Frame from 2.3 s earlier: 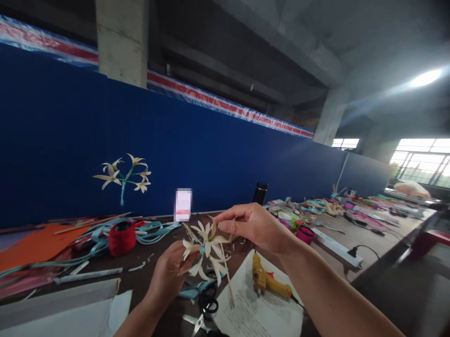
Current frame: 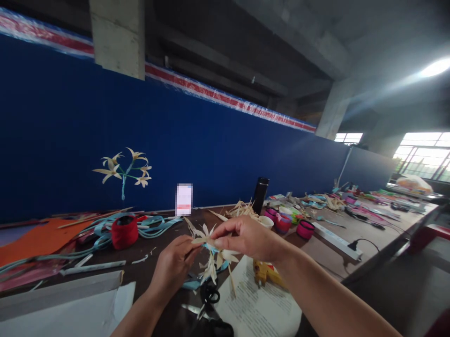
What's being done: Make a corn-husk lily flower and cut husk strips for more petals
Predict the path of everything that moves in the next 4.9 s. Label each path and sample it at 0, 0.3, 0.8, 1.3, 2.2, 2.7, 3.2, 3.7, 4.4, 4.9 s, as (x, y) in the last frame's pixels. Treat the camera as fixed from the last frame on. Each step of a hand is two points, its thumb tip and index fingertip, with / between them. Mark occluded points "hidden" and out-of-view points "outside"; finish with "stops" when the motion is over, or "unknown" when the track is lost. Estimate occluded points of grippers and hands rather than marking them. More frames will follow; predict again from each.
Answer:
corn-husk lily flower sprig: (210, 248) (209, 244) (194, 229) (191, 225) (188, 224) (187, 222) (187, 222) (187, 222) (186, 225) (188, 226)
black scissors with blue ribbon: (207, 281) (207, 281) (207, 281) (207, 281) (207, 281) (204, 278) (207, 274) (239, 256) (249, 230) (252, 228)
left hand: (200, 249)/(204, 247) (199, 247)/(203, 244) (191, 240)/(192, 241) (187, 235)/(185, 233) (177, 232)/(174, 230) (176, 231)/(174, 230) (176, 230)/(174, 229) (177, 230)/(175, 229) (181, 231)/(179, 231) (180, 233)/(180, 230)
right hand: (215, 244)/(208, 243) (218, 230)/(211, 228) (225, 223)/(222, 224) (215, 217)/(212, 214) (234, 224)/(231, 223) (218, 286)/(211, 276) (219, 279)/(206, 266) (237, 263)/(231, 249) (243, 237)/(233, 231) (250, 240)/(237, 232)

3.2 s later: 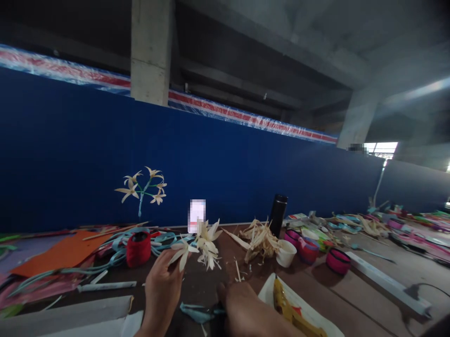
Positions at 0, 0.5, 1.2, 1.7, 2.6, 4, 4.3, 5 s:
corn-husk lily flower sprig: (200, 244) (199, 244) (198, 247) (200, 249) (204, 254) stops
black scissors with blue ribbon: (219, 312) (258, 296) (270, 266) (274, 265) (279, 267) (283, 279) stops
left hand: (188, 253)/(186, 251) (189, 254)/(187, 251) (193, 255)/(190, 254) (192, 256)/(192, 253) (194, 258)/(195, 255) stops
right hand: (234, 320)/(219, 299) (255, 303)/(247, 283) (263, 274)/(250, 263) (271, 280)/(255, 264) (280, 285)/(261, 270) (280, 296)/(265, 280) (281, 296)/(265, 281) (280, 297)/(270, 287)

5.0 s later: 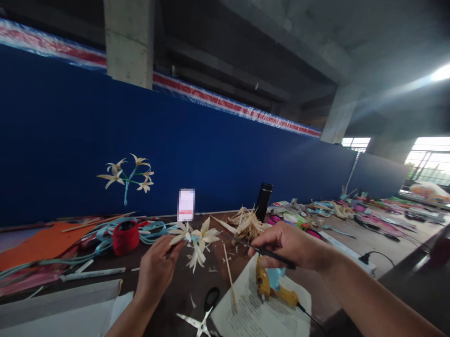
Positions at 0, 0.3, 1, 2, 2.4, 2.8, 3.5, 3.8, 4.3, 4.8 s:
corn-husk lily flower sprig: (195, 240) (195, 240) (200, 247) (203, 250) stops
black scissors with blue ribbon: (264, 252) (263, 251) (268, 248) (267, 242) stops
left hand: (185, 244)/(186, 240) (184, 243)/(185, 241) (183, 247)/(187, 245) (187, 249)/(190, 247) stops
right hand: (259, 266)/(251, 260) (260, 263)/(250, 258) (268, 265)/(256, 256) (268, 259)/(257, 252) (264, 262)/(254, 254) (263, 261)/(254, 254) (263, 260)/(255, 253) (264, 262)/(256, 254) stops

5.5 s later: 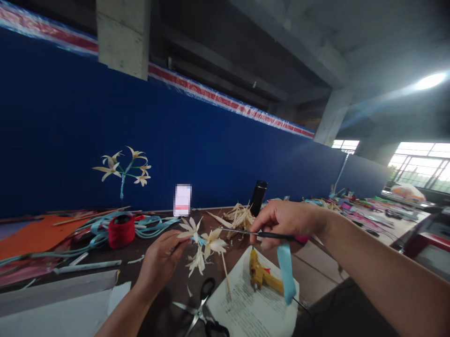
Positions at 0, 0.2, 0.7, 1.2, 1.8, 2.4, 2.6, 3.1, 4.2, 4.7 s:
black scissors with blue ribbon: (261, 234) (261, 234) (260, 232) (256, 231) (251, 235) (247, 233) (246, 233) (240, 232) stops
left hand: (187, 243)/(190, 239) (187, 242)/(191, 238) (187, 243)/(191, 238) (189, 243)/(192, 239) (191, 244)/(193, 241) (192, 246)/(194, 242) (192, 247)/(194, 243) (194, 248)/(197, 246) stops
right hand: (263, 252)/(253, 245) (263, 250)/(254, 245) (260, 248)/(252, 243) (255, 247)/(246, 240) (246, 250)/(236, 240) (242, 246)/(232, 240) (239, 244)/(230, 238) (231, 243)/(222, 236) (232, 242)/(223, 235) (229, 239)/(225, 238)

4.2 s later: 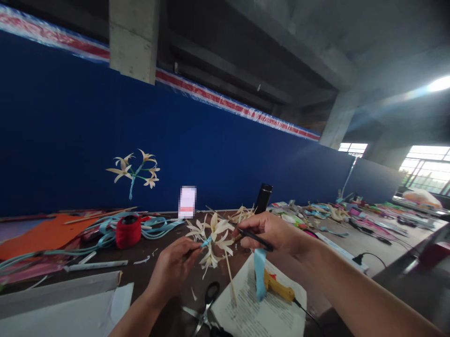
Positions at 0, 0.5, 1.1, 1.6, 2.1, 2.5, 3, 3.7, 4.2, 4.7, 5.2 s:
corn-husk lily flower sprig: (210, 242) (209, 241) (209, 239) (209, 239) (210, 242) (204, 238) (203, 246) (200, 237) (189, 225) (184, 223) (187, 228)
black scissors with blue ribbon: (247, 234) (246, 234) (242, 233) (237, 233) (236, 231) (254, 225) (267, 239) (255, 247) (211, 273) (199, 282) (206, 275)
left hand: (199, 251)/(203, 248) (199, 252)/(203, 249) (197, 253)/(204, 249) (198, 253)/(205, 249) (199, 250)/(202, 247) (192, 245)/(199, 240) (189, 249)/(196, 239) (185, 240)/(188, 235) (185, 233)/(181, 235) stops
right hand: (240, 245)/(229, 239) (237, 243)/(232, 241) (233, 241)/(228, 241) (229, 242)/(224, 241) (232, 242)/(228, 244) (253, 234)/(243, 229) (268, 254)/(255, 248) (253, 260)/(246, 252) (221, 281)/(216, 263) (216, 297)/(217, 290) (215, 210)/(212, 216)

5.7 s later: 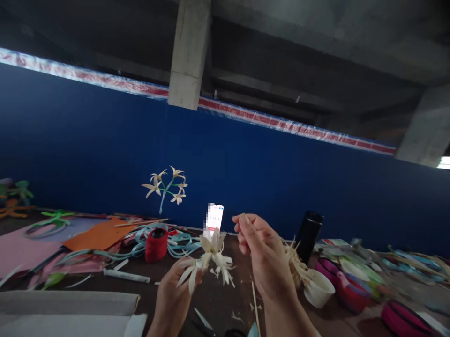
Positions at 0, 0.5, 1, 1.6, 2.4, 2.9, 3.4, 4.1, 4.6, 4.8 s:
corn-husk lily flower sprig: (208, 257) (206, 253) (207, 254) (205, 252) (199, 253) (200, 254) (201, 251) (205, 252) (202, 255) (201, 254)
left hand: (206, 268)/(202, 271) (205, 267)/(198, 269) (202, 267)/(198, 266) (201, 265)/(196, 271) (201, 262)/(195, 265) (202, 263)/(195, 265) (202, 265)/(197, 265) (196, 266)/(193, 261) (201, 266)/(195, 270) (200, 266)/(195, 270)
right hand: (242, 218)/(235, 226) (224, 232)/(222, 237) (223, 237)/(223, 241) (221, 233)/(223, 239) (217, 235)/(218, 239) (214, 240)/(214, 240) (213, 248)/(212, 247) (220, 238)/(225, 242) (219, 242)/(222, 238) (218, 242)/(221, 241)

